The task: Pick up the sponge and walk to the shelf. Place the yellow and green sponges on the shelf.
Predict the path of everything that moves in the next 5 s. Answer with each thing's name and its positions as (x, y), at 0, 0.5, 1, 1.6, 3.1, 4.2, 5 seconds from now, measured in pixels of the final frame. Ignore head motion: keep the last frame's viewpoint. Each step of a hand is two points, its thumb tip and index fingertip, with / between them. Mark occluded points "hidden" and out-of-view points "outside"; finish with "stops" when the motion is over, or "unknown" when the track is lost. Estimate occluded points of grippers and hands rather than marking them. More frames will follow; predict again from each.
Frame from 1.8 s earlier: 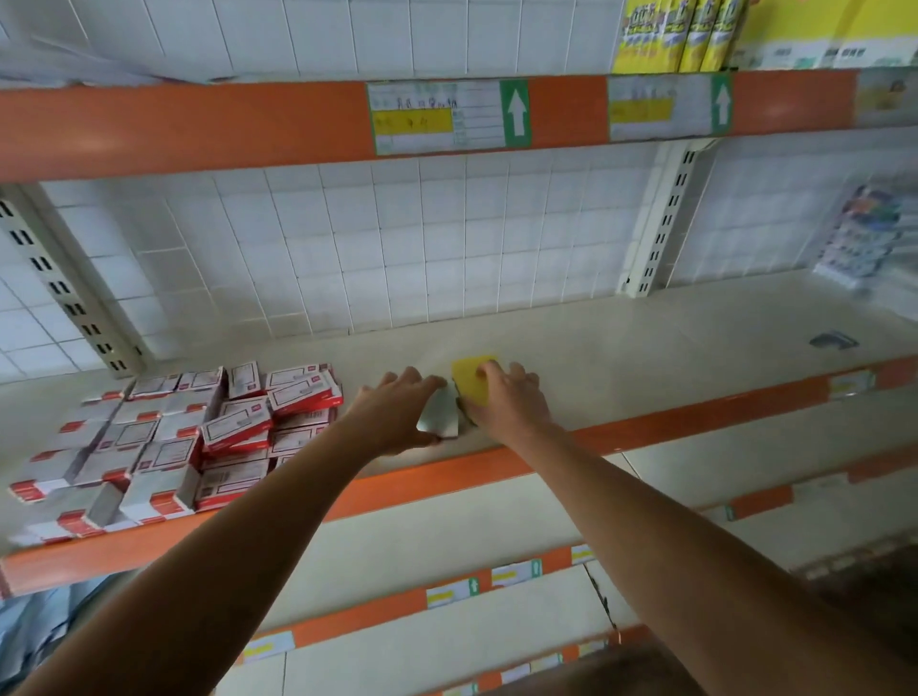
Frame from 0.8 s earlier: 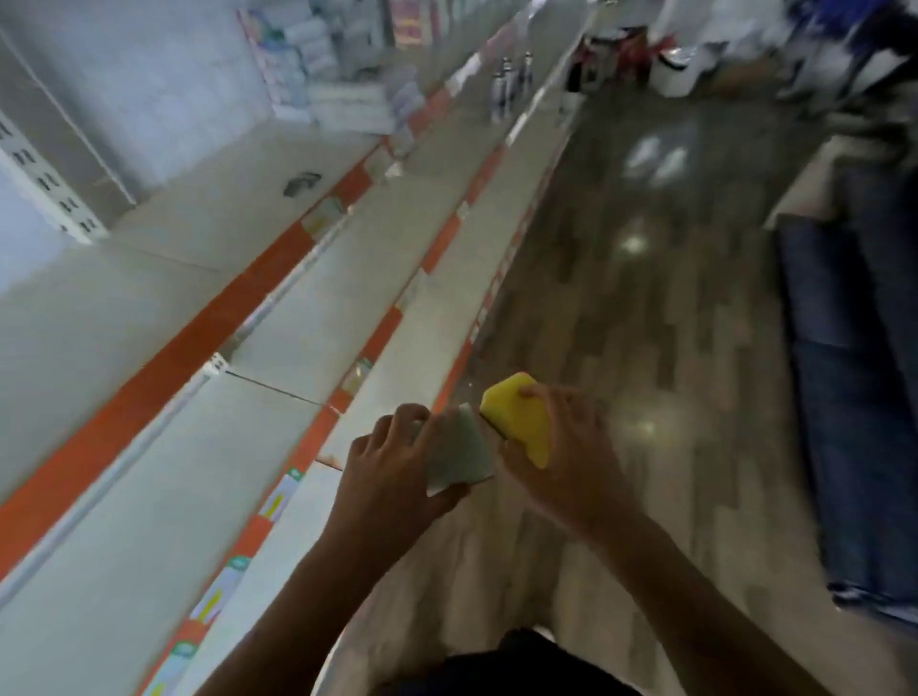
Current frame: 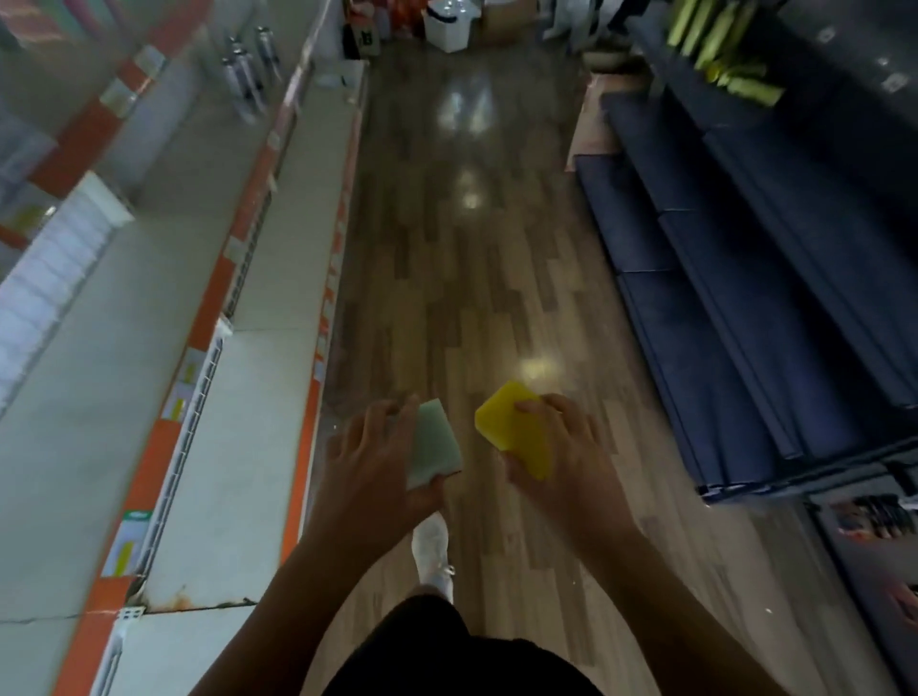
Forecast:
yellow sponge: (515, 426) (486, 253) (526, 153) (518, 80) outside outside outside
pale green sponge: (432, 442) (424, 289) (471, 178) (476, 103) (617, 8) outside outside
left hand: (450, 484)/(416, 406) (427, 320)/(409, 263) (481, 191)/(460, 153) (483, 105)/(467, 83) (614, 3)/outside outside outside
right hand: (502, 461)/(519, 401) (474, 282)/(495, 245) (518, 182)/(534, 149) (512, 100)/(527, 80) outside outside (876, 3)/outside

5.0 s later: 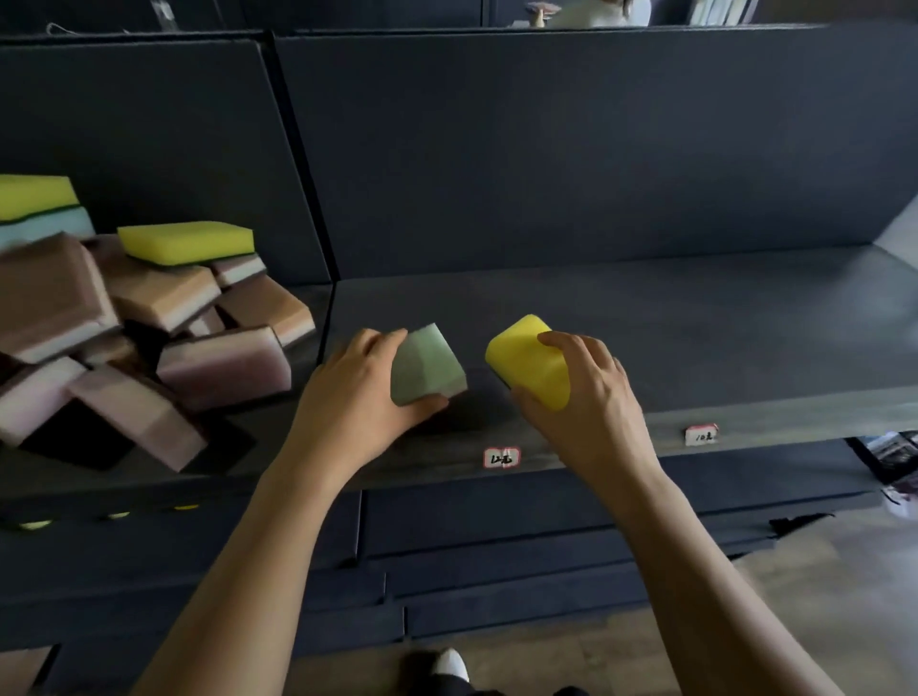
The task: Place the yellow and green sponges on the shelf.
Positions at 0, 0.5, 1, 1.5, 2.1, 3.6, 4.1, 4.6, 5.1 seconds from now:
yellow sponge: (529, 362) (538, 344) (592, 314) (639, 294) (611, 277) (603, 263) stops
pale green sponge: (426, 366) (438, 354) (402, 367) (402, 367) (402, 367) (402, 367) (424, 361) (452, 331) (535, 273)
left hand: (449, 401)/(405, 325) (464, 380)/(425, 298) (585, 345)/(557, 271) (638, 325)/(603, 257) (602, 299)/(584, 256) (600, 284)/(580, 240) (471, 382)/(412, 315) (483, 349)/(456, 294) (562, 283)/(545, 232)
right hand: (518, 392)/(545, 335) (528, 371)/(548, 320) (592, 352)/(594, 272) (657, 315)/(635, 273) (622, 294)/(610, 256) (597, 278)/(585, 253) (478, 338)/(460, 316) (515, 318)/(496, 293) (592, 270)/(576, 245)

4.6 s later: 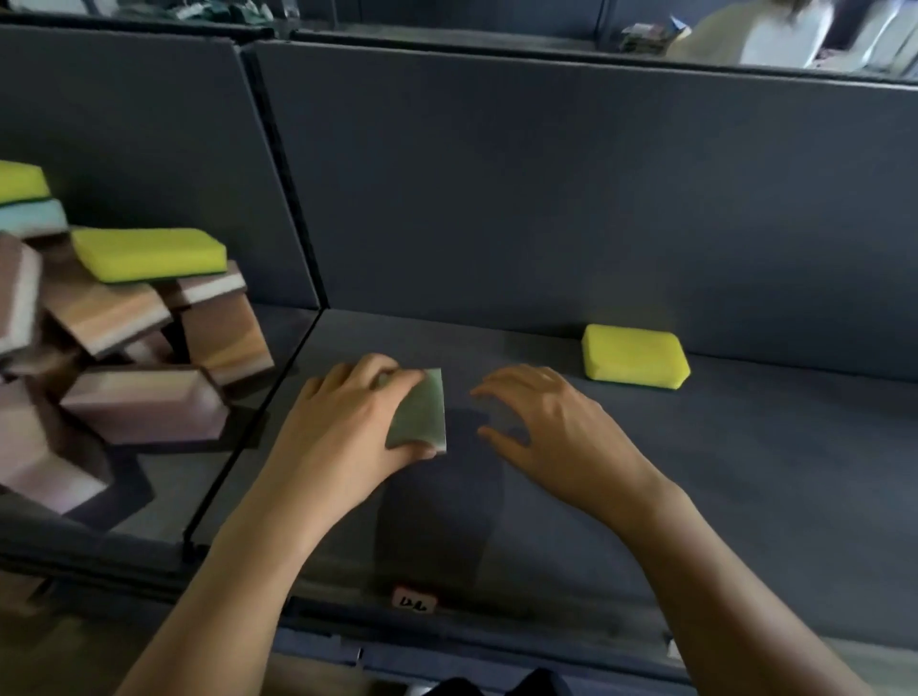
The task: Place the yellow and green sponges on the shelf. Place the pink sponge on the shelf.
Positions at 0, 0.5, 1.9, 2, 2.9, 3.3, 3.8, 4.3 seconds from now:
pale green sponge: (415, 410) (537, 357) (543, 341) stops
pink sponge: (145, 405) (145, 405) (145, 405) (145, 405) (145, 405) (145, 405) (145, 405) (179, 397)
left hand: (432, 454)/(420, 374) (559, 385)/(556, 314) (566, 363)/(581, 328) (567, 364)/(582, 327) (573, 368)/(586, 327) (521, 380)/(514, 342) (283, 485)/(259, 442) (58, 496)/(40, 447)
right hand: (481, 423)/(470, 382) (605, 374)/(594, 336) (629, 370)/(610, 344) (628, 370)/(609, 344) (625, 374)/(606, 343) (564, 369)/(554, 330) (319, 449)/(309, 396) (123, 438)/(107, 379)

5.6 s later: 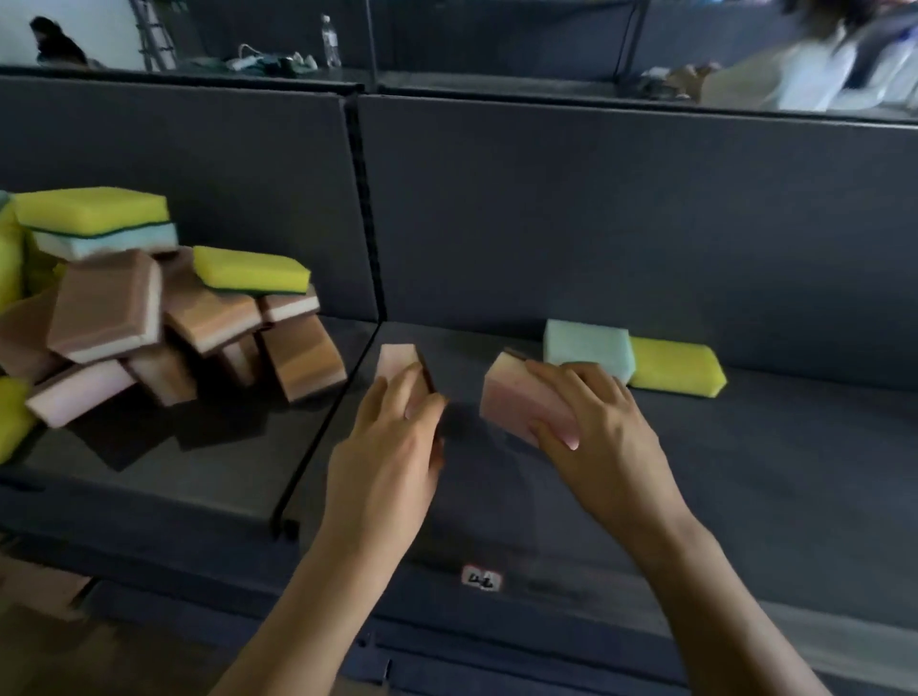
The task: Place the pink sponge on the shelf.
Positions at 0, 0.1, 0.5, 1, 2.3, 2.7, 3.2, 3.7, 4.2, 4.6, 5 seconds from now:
pink sponge: (526, 400) (557, 403) (593, 412) (594, 418) (499, 371) (509, 372) (506, 354) (509, 346) (510, 340) (511, 339) (531, 341)
pink sponge: (400, 370) (424, 369) (469, 385) (420, 349) stops
left hand: (431, 450)/(442, 404) (457, 448)/(468, 402) (520, 449)/(525, 374) (567, 455)/(570, 377) (505, 392)/(522, 332) (514, 388)/(526, 340) (506, 362)/(528, 349) (510, 353)/(534, 335) (515, 342)/(538, 329) (511, 347)/(536, 327) (531, 351)/(559, 327)
right hand: (537, 425)/(533, 358) (573, 429)/(569, 363) (616, 431)/(610, 366) (605, 441)/(616, 370) (580, 379)/(567, 332) (591, 374)/(568, 337) (590, 376)/(568, 340) (593, 377)/(570, 343) (591, 378)/(567, 344) (594, 376)/(571, 343) (616, 376)/(591, 340)

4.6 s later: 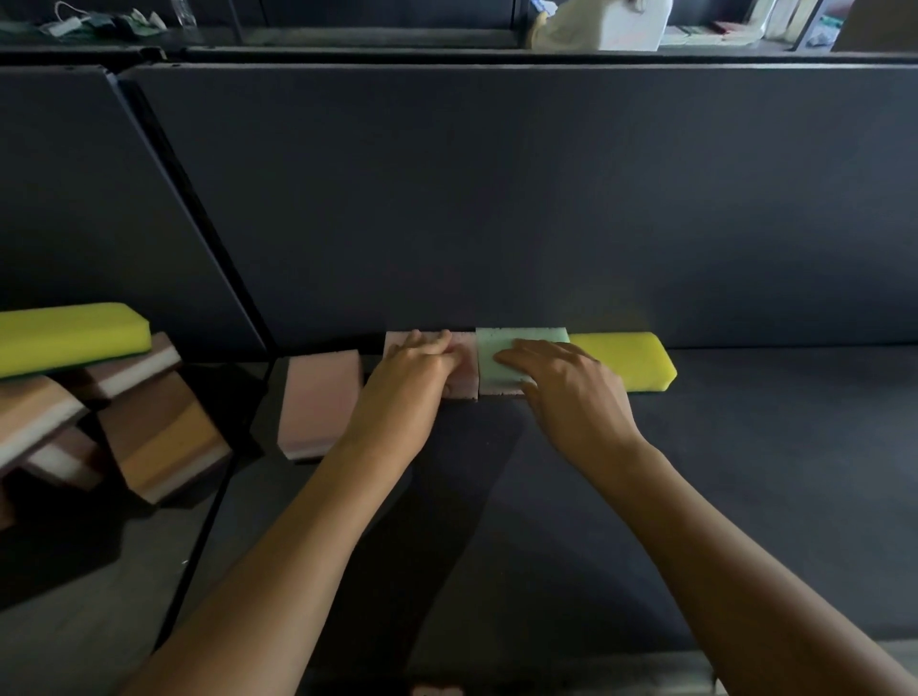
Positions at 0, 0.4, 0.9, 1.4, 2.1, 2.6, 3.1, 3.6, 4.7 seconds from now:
pink sponge: (433, 363) (457, 362) (484, 359) stops
pink sponge: (318, 403) (318, 403) (318, 403) (318, 403) (318, 403) (335, 407) (399, 462) (438, 444) (384, 389)
left hand: (435, 373)/(461, 342) (459, 373)/(488, 338) (499, 371)/(515, 341) (497, 373)/(518, 338) (402, 408)/(359, 357) (351, 458)/(303, 392) (376, 537)/(356, 393) (437, 476)/(432, 371) (390, 408)/(406, 351)
right hand: (535, 391)/(504, 357) (558, 387)/(526, 350) (587, 387)/(558, 355) (588, 386)/(559, 356) (470, 404)/(457, 376) (431, 447)/(415, 405) (416, 514)/(400, 373) (428, 510)/(436, 386) (513, 385)/(476, 347)

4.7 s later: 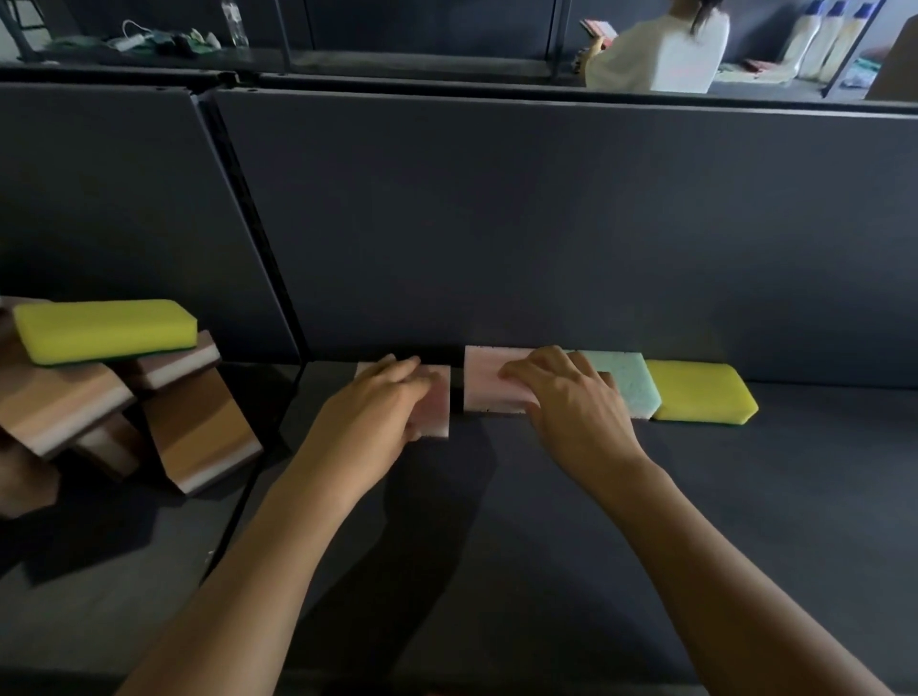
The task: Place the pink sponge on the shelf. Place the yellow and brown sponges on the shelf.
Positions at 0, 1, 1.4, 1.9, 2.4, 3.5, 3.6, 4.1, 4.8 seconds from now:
pink sponge: (410, 399) (419, 371) stops
brown sponge: outside outside outside outside outside outside outside outside (295, 432)
yellow sponge with green backing: (105, 330) (105, 330) (105, 330) (105, 330) (105, 330) (105, 330) (127, 330) (138, 328) (444, 369)
left hand: (416, 418)/(434, 363) (469, 401)/(475, 342) (498, 408)/(503, 364) (498, 412)/(493, 353) (225, 569)/(201, 532) outside outside outside (310, 496)/(260, 397)
right hand: (536, 404)/(502, 364) (546, 404)/(539, 349) (554, 416)/(554, 354) (556, 421)/(556, 353) (311, 505)/(298, 426) (59, 394)/(41, 332) (57, 380)/(52, 311) (49, 388)/(20, 311) (395, 425)/(419, 337)

